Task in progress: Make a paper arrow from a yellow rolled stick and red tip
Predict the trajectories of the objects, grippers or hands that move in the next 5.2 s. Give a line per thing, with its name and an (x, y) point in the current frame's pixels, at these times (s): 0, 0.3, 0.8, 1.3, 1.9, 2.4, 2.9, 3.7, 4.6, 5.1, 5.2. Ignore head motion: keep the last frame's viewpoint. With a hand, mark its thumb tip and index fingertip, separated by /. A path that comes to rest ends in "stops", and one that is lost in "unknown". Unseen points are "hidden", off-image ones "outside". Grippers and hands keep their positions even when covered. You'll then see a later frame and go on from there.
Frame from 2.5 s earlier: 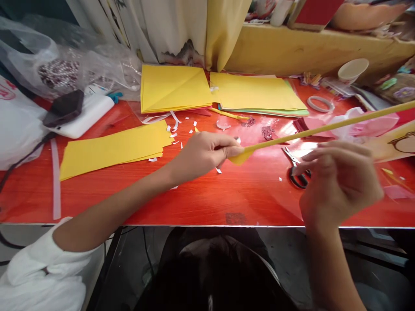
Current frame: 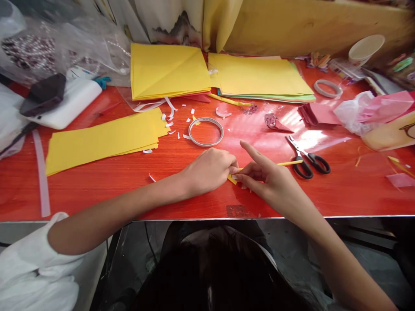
yellow rolled paper stick: (241, 170) (240, 169) (239, 169) (238, 169) (238, 167) (241, 163) (243, 159) (250, 168) (248, 166) stops
left hand: (232, 166)/(232, 174) (231, 166)/(230, 175) (229, 167)/(230, 175) (231, 166)/(234, 173) (232, 164)/(231, 173) (236, 162)/(232, 170) (239, 160)/(236, 167) (242, 167)/(243, 175) (246, 170)/(240, 175) stops
right hand: (240, 177)/(240, 142) (238, 177)/(238, 144) (236, 177)/(232, 151) (235, 176)/(227, 166) (235, 174)/(228, 164) (239, 174)/(245, 148) (260, 170)/(285, 140) (249, 177)/(246, 185) (246, 176)/(249, 176) (251, 173)/(244, 180) (256, 174)/(257, 175)

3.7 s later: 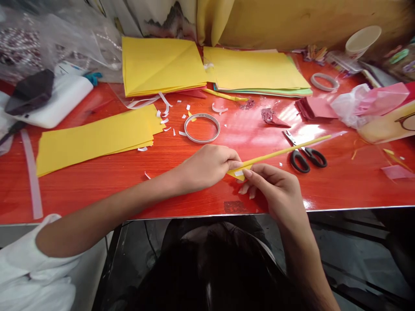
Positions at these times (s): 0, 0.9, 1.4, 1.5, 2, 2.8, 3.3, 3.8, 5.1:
left hand: (238, 163)/(240, 171) (242, 166)/(237, 171) stops
right hand: (246, 173)/(243, 181) (243, 171)/(246, 171) (248, 169)/(241, 176) (252, 169)/(253, 170) (238, 176)/(254, 169) (241, 177)/(261, 176) (239, 174)/(259, 176) (240, 175)/(254, 177) (238, 175)/(252, 177)

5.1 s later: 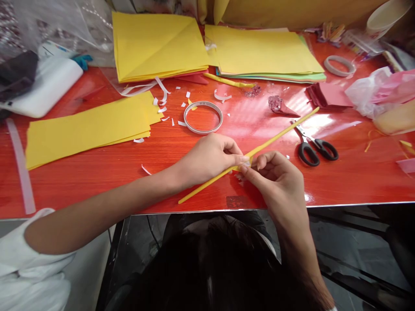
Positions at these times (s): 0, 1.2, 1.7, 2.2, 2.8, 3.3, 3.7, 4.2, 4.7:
yellow rolled paper stick: (249, 155) (246, 156) (246, 157) (246, 155) (249, 159) (248, 167) stops
left hand: (248, 159)/(242, 164) (245, 157)/(242, 164) (245, 159)/(241, 166) (246, 157)/(241, 164) (246, 163)/(240, 168) (241, 170)/(233, 178) (242, 173)/(235, 178) (245, 175)/(238, 178) (245, 171)/(239, 178)
right hand: (242, 168)/(257, 170) (243, 172)/(240, 168) (243, 172)/(240, 170) (256, 171)/(253, 170) (264, 166)/(253, 150) (258, 169)/(249, 164) (257, 169)/(249, 165) (259, 167)/(251, 165) (263, 167)/(250, 165)

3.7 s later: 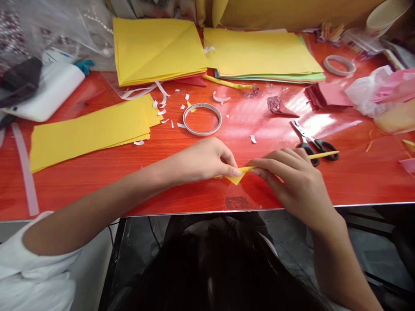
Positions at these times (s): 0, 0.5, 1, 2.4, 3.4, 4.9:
yellow rolled paper stick: (246, 168) (248, 168) (248, 168) (251, 161) (249, 159) (268, 168)
thin roll of white double-sided tape: (202, 119) (202, 119) (202, 119) hidden hidden (250, 97)
left hand: (240, 175)/(234, 179) (244, 176)/(237, 179) (243, 173)/(238, 179) (241, 171)/(231, 166) (236, 161)/(233, 165) (236, 124)/(235, 128)
right hand: (256, 170)/(248, 167) (258, 168)/(250, 166) (262, 168)/(249, 166) (271, 166)/(266, 156) (271, 165)/(264, 155) (256, 117)/(271, 37)

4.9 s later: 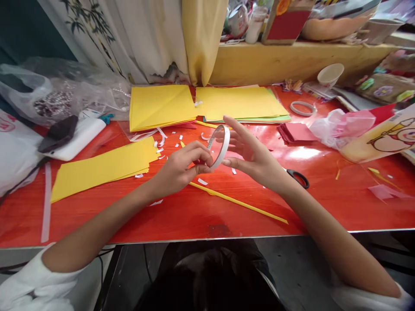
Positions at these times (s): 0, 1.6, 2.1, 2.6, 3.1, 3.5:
yellow rolled paper stick: (235, 200) (212, 183) (205, 177) stops
thin roll of white double-sided tape: (218, 148) outside (302, 270) (304, 277) (292, 278) (293, 287)
left hand: (210, 166)/(209, 169) (221, 185)/(215, 185) (286, 238)/(292, 232) (287, 235)/(294, 228) (289, 284)/(295, 281) outside/(322, 306)
right hand: (222, 162)/(223, 119) (364, 285)/(343, 271) (297, 237)/(297, 255) (301, 247)/(282, 238) (303, 263)/(287, 240) (338, 274)/(323, 265)

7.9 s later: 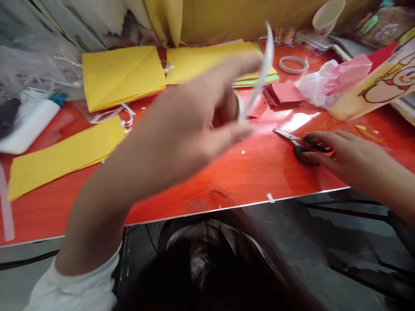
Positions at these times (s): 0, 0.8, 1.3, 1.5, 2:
thin roll of white double-sided tape: (239, 105) (188, 107) stops
left hand: (234, 117)/(252, 71) (176, 123)/(179, 125) unknown
right hand: (301, 152)/(305, 136) (279, 202)/(269, 193) (278, 206)/(270, 195) (276, 202)/(269, 196) (278, 197)/(272, 188)

